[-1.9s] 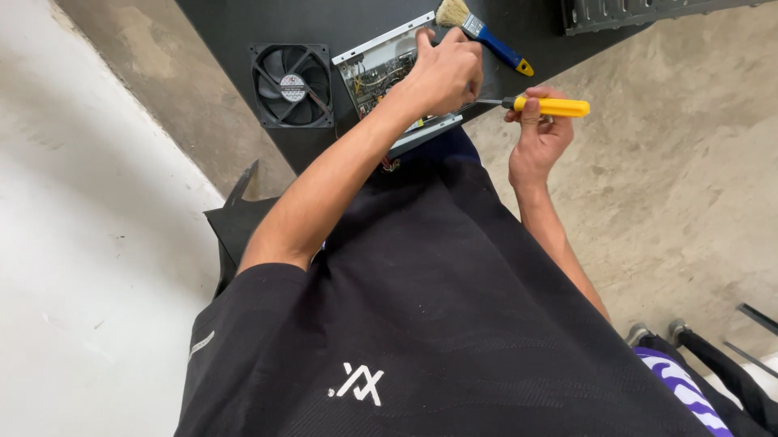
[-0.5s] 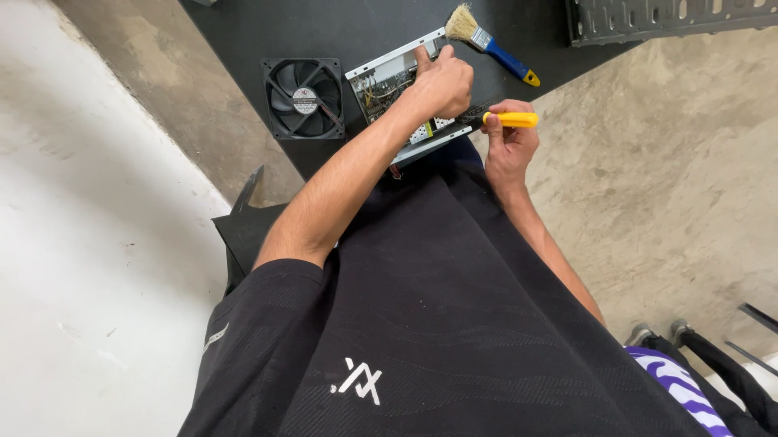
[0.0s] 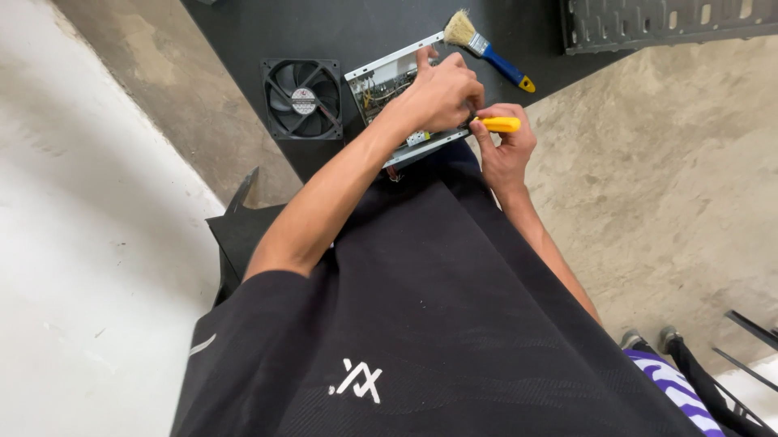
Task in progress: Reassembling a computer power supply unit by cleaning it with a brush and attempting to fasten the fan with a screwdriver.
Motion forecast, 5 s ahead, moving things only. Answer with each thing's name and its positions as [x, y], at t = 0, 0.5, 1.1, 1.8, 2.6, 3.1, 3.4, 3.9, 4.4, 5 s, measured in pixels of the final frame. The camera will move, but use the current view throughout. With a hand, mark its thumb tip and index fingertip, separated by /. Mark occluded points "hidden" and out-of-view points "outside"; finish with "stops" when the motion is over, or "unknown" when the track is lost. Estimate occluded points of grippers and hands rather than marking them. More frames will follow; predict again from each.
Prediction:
yellow-handled screwdriver: [489, 124] [472, 129] [466, 126] [460, 128] [464, 128] [455, 127] [460, 128] [454, 130] [459, 129] [466, 126]
left hand: [468, 105]/[472, 114] [474, 131]/[481, 90] [472, 125]/[477, 91] [459, 134]/[470, 82] [464, 128]/[459, 80] [455, 130]/[461, 86] [465, 126]/[455, 83] [465, 134]/[474, 99] [464, 129]/[469, 111] [444, 71]/[458, 72]
right hand: [475, 117]/[480, 114] [463, 134]/[473, 109] [479, 125]/[486, 124] [471, 129]/[463, 108] [449, 146]/[493, 129] [474, 120]/[475, 127] [455, 142]/[449, 95] [457, 131]/[462, 125] [466, 123]/[470, 113] [463, 130]/[480, 120]

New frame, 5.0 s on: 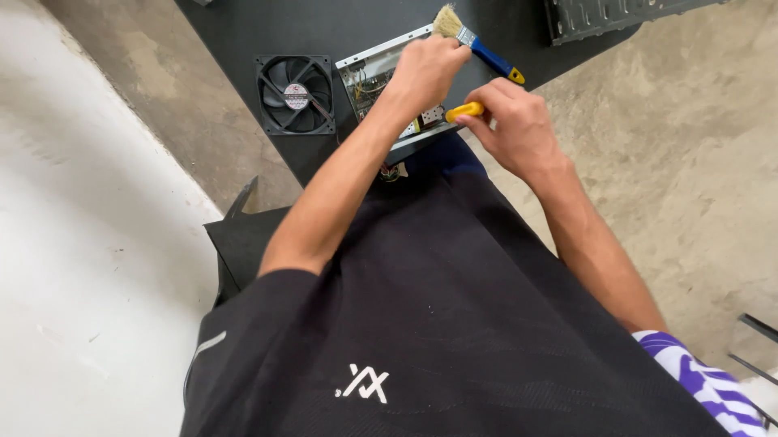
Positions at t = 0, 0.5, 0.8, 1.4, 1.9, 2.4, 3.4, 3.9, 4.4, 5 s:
yellow-handled screwdriver: [459, 113] [534, 130] [547, 130] [517, 119] [500, 142] [499, 149] [502, 131] [525, 132] [528, 130] [502, 56]
small metal screw: hidden hidden hidden [426, 107] [383, 180] [387, 180] [412, 165] [423, 152] [425, 150] hidden
left hand: [437, 67]/[451, 67] [444, 56]/[434, 65] [449, 58]/[445, 65] [426, 102]/[422, 78] [383, 178]/[361, 72] [391, 181]/[374, 68] [406, 158]/[434, 74] [434, 164]/[438, 71] [434, 154]/[439, 83] [442, 75]/[450, 40]
right hand: [456, 117]/[472, 106] [536, 132]/[553, 126] [562, 131]/[573, 126] [550, 122]/[557, 110] [557, 141]/[553, 114] [556, 146]/[552, 118] [539, 116]/[536, 105] [575, 126]/[572, 108] [577, 124]/[575, 107] [525, 42]/[532, 41]

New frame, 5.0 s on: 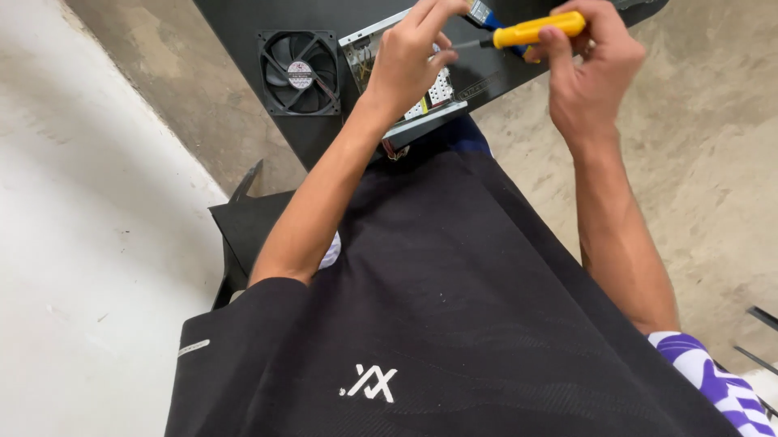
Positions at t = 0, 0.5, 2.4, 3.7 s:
yellow-handled screwdriver: [520, 34] [486, 24] [451, 11] [437, 22]
left hand: [454, 55]/[464, 16] [433, 61]/[473, 15] [457, 27]/[454, 25] [449, 27]/[449, 32]
right hand: [546, 18]/[553, 18] [492, 15]/[502, 13] [433, 30]/[475, 8] [467, 15]/[462, 10]

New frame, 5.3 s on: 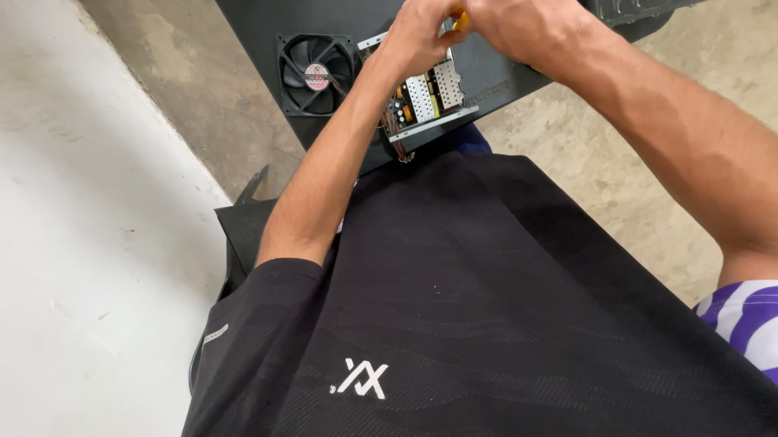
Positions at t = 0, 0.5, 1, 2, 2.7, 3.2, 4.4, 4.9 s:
yellow-handled screwdriver: [459, 23] hidden hidden [461, 41] [455, 37] [465, 32] hidden [534, 4]
left hand: [461, 34]/[465, 20] [444, 61]/[440, 9] [439, 66]/[439, 38] [445, 68]/[442, 36] [444, 68]/[443, 43] [450, 63]/[449, 38] [443, 65]/[454, 31] [437, 68]/[448, 21]

